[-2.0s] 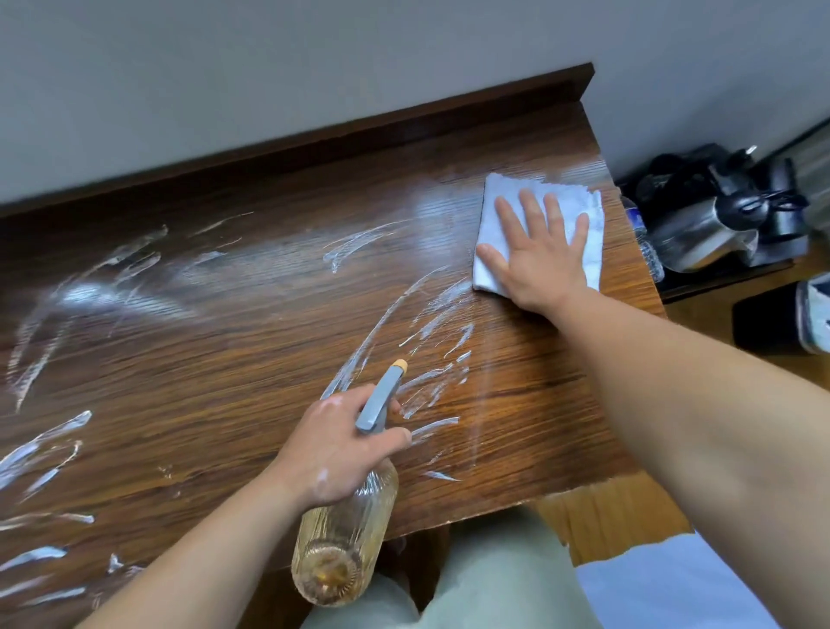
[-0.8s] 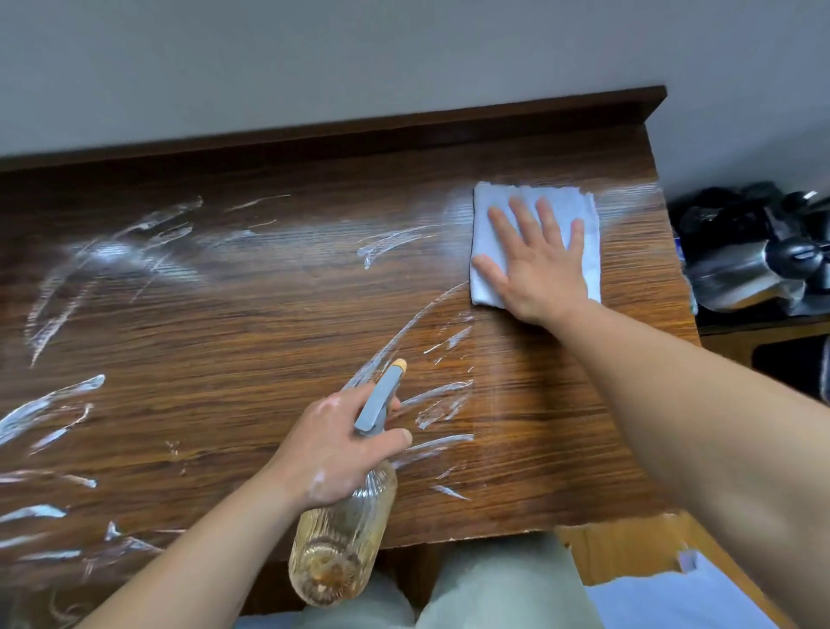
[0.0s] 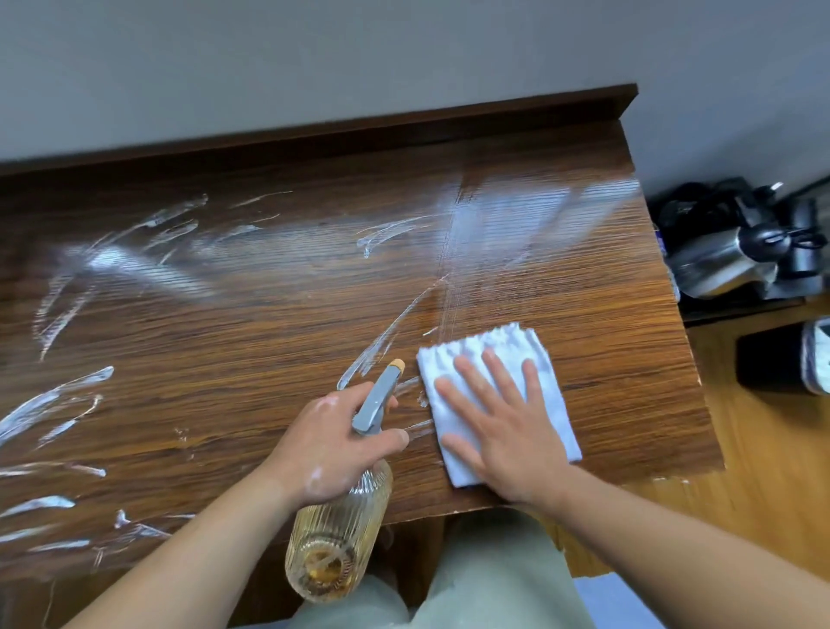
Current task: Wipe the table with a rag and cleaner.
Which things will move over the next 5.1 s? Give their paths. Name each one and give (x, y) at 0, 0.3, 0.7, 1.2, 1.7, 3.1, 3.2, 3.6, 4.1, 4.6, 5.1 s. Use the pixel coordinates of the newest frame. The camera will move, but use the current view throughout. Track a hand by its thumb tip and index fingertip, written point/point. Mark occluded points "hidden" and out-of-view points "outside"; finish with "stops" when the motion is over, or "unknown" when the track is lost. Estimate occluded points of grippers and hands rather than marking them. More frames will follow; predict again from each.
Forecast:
white folded rag: (497, 405) (497, 412) (518, 255) (519, 268) (491, 434) (459, 386) (449, 426) (452, 395) (476, 269) (436, 417) (416, 456)
amber ribbed spray bottle: (346, 499) (347, 490) (350, 492) (320, 555) (265, 589) (260, 546) (258, 547) (266, 539) (260, 552) (218, 583) (188, 595)
left hand: (408, 434)/(397, 410) (408, 425)/(394, 406) (414, 429)/(400, 411) (396, 494)/(373, 489) (345, 527)/(328, 512) (327, 473)/(317, 455) (327, 477)/(320, 457) (333, 472)/(329, 450) (323, 487)/(324, 461) (294, 517)/(292, 489) (259, 531)/(249, 523)
right hand: (450, 438)/(446, 383) (450, 444)/(444, 388) (469, 266)/(479, 224) (467, 275)/(481, 234) (437, 439)/(457, 389) (410, 409)/(412, 360) (401, 457)/(398, 405) (404, 422)/(404, 369) (423, 276)/(439, 235) (381, 427)/(401, 376) (361, 455)/(392, 405)

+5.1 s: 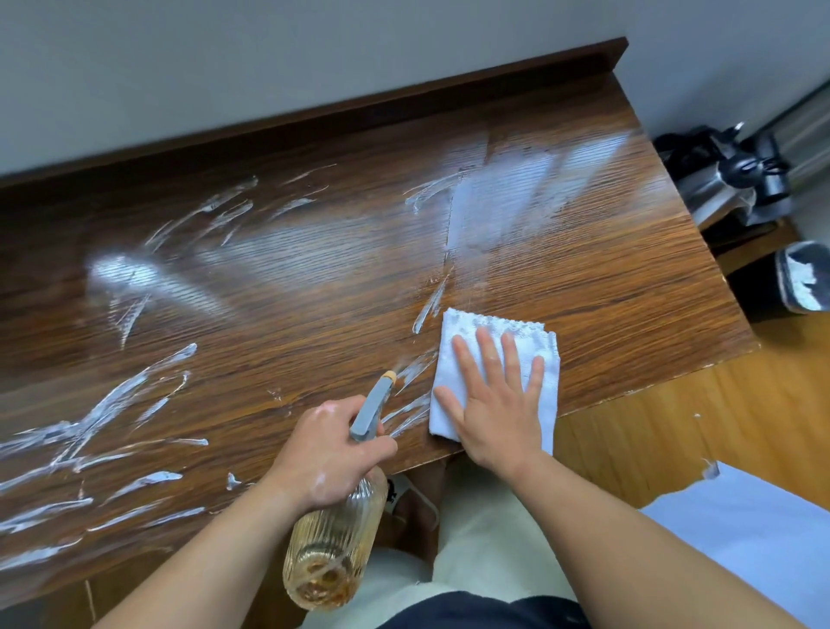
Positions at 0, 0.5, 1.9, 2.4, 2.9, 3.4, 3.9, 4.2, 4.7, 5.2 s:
white folded rag: (497, 380) (502, 232) (498, 223) (533, 137) (515, 159) (458, 273) (489, 156) (485, 153) (438, 329) (487, 175)
amber ribbed spray bottle: (342, 506) (343, 465) (373, 360) (390, 287) (394, 275) (392, 273) (382, 295) (356, 322) (312, 349) (328, 351)
left hand: (392, 442)/(377, 441) (388, 407)/(382, 392) (413, 311)/(405, 303) (423, 236)/(405, 250) (424, 226)/(407, 237) (418, 223)/(402, 227) (407, 243)/(395, 243) (385, 271)/(377, 266) (357, 298)/(350, 291) (367, 306)/(363, 294)
right hand: (446, 388)/(463, 341) (455, 237)/(471, 202) (452, 233)/(462, 199) (489, 137)/(502, 110) (471, 169)/(477, 140) (419, 311)/(402, 263) (447, 165)/(451, 134) (438, 157)/(447, 130) (398, 364)/(387, 319) (446, 180)/(453, 150)

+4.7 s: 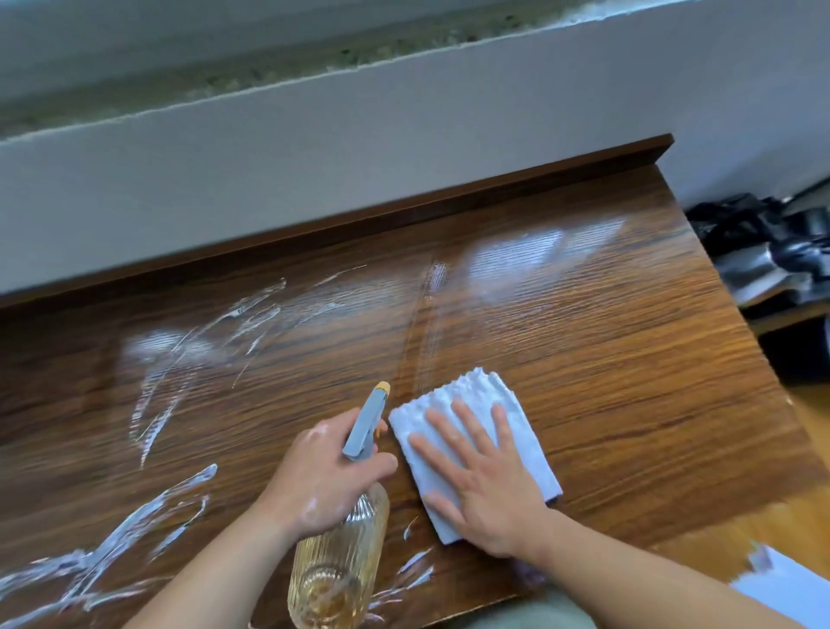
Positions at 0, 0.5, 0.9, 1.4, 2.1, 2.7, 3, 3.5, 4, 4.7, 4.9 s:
white folded rag: (473, 453) (525, 279) (520, 324) (497, 488) (525, 417) (486, 497) (434, 570) (482, 491) (508, 473) (362, 590) (419, 571)
amber ribbed spray bottle: (344, 521) (361, 519) (341, 577) outside outside outside outside outside outside outside outside
left hand: (394, 459)/(384, 438) (403, 459)/(397, 436) (388, 511)/(386, 485) outside/(340, 618) outside outside outside outside outside outside outside
right hand: (430, 492)/(418, 438) (481, 285)/(488, 249) (472, 329)/(487, 290) (443, 487)/(465, 437) (475, 408)/(496, 367) (433, 501)/(453, 447) (378, 585)/(394, 523) (428, 494)/(446, 442) (455, 462)/(483, 419) (306, 616)/(324, 548) (366, 595)/(381, 529)

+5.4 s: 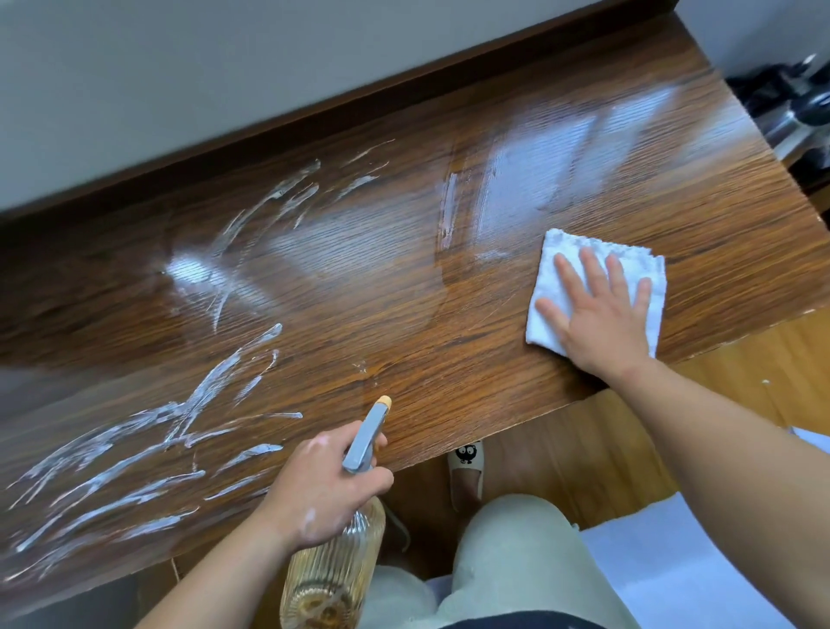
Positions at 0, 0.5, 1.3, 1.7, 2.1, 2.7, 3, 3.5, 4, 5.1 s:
white folded rag: (598, 296) (455, 348) (394, 240) (407, 278) (427, 240) (447, 139) (446, 139) (435, 185) (412, 159) (358, 176)
amber ribbed spray bottle: (338, 533) (355, 517) (277, 442) (236, 391) (267, 306) (302, 259) (301, 266) (270, 289) (237, 315) (202, 369)
left hand: (390, 475)/(387, 452) (392, 448)/(385, 431) (313, 388)/(318, 364) (275, 336)/(282, 321) (302, 251)/(302, 243) (330, 207)/(327, 214) (328, 213)/(327, 218) (296, 237)/(295, 235) (261, 258)/(264, 255) (216, 312)/(223, 311)
right hand: (546, 300)/(564, 259) (410, 372)/(411, 325) (350, 252)/(351, 216) (362, 293)/(370, 252) (379, 252)/(395, 213) (399, 141)/(418, 111) (398, 142)/(416, 110) (387, 201)/(397, 163) (363, 171)/(376, 134) (306, 191)/(322, 151)

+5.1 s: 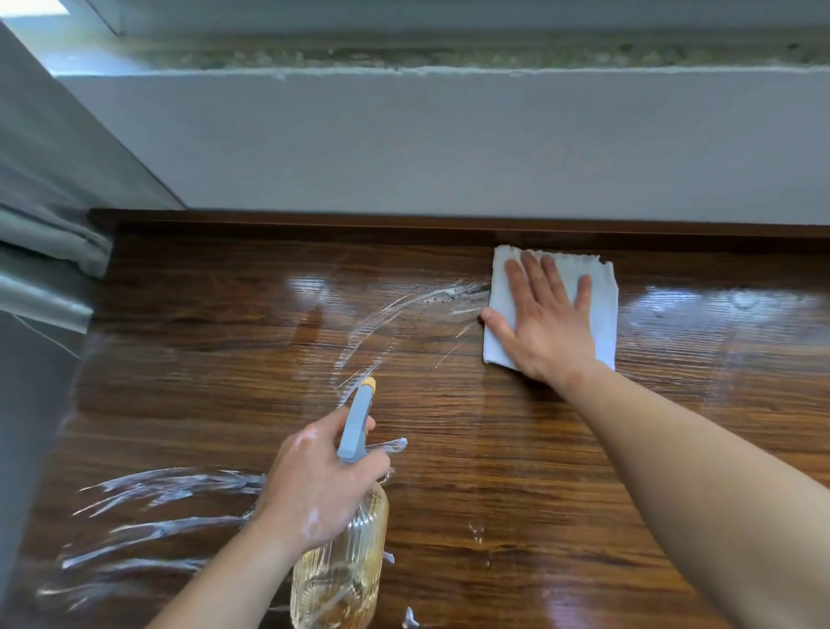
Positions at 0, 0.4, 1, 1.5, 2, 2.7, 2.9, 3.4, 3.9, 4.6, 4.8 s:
white folded rag: (550, 310) (533, 393) (517, 302) (495, 399) (491, 351) (475, 395) (476, 424) (438, 305) (439, 405) (399, 302) (384, 348)
amber ribbed spray bottle: (344, 521) (309, 542) (285, 548) (287, 568) (293, 563) (291, 582) (287, 579) (274, 587) (268, 589) (260, 605) (258, 614)
left hand: (380, 458)/(376, 439) (345, 477)/(331, 479) (324, 479)/(312, 483) (321, 498)/(324, 480) (329, 494)/(333, 463) (331, 507)/(335, 472) (330, 503)/(328, 470) (313, 508)/(314, 472) (307, 513)/(313, 479) (296, 527)/(298, 501) (295, 535)/(301, 493)
right hand: (489, 306)/(515, 262) (467, 405)/(485, 350) (454, 300)/(482, 258) (433, 428)/(439, 368) (427, 355)/(447, 304) (420, 432)/(412, 373) (423, 467)/(412, 403) (375, 313)/(391, 265) (393, 450)/(373, 396) (340, 313)/(345, 272) (330, 375)/(321, 334)

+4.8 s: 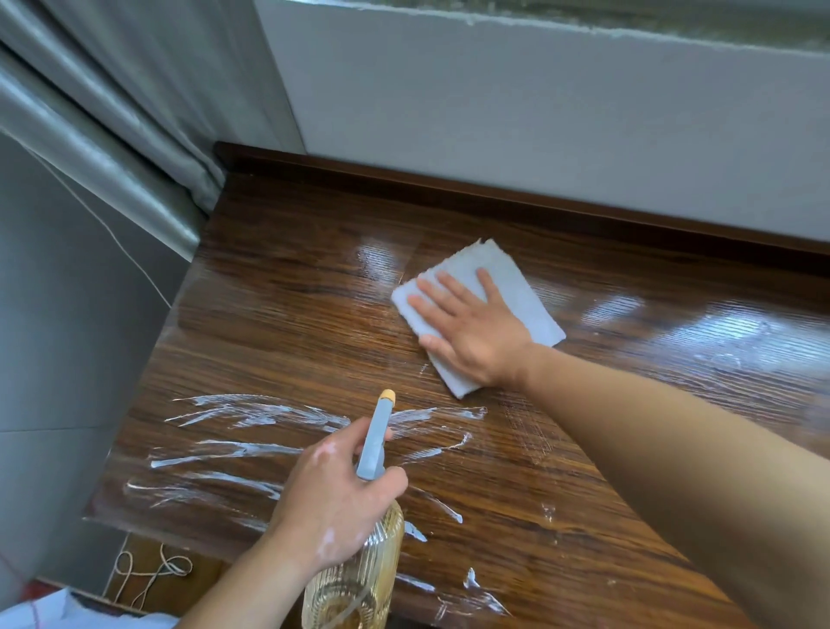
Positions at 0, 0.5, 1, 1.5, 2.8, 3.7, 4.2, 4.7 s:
white folded rag: (477, 316) (527, 424) (584, 504) (628, 534) (671, 512) (509, 566) (581, 409) (545, 505)
amber ribbed spray bottle: (358, 536) (366, 555) (370, 591) outside outside outside outside outside
left hand: (400, 469)/(397, 436) (413, 492)/(411, 451) (430, 532)/(431, 494) (457, 585)/(455, 537) outside outside outside/(342, 627) outside
right hand: (424, 333)/(414, 294) (482, 459)/(455, 409) (520, 502)/(522, 443) (570, 521)/(584, 464) (614, 481)/(652, 440) (448, 536)/(494, 492) (525, 388)/(558, 349) (488, 486)/(525, 440)

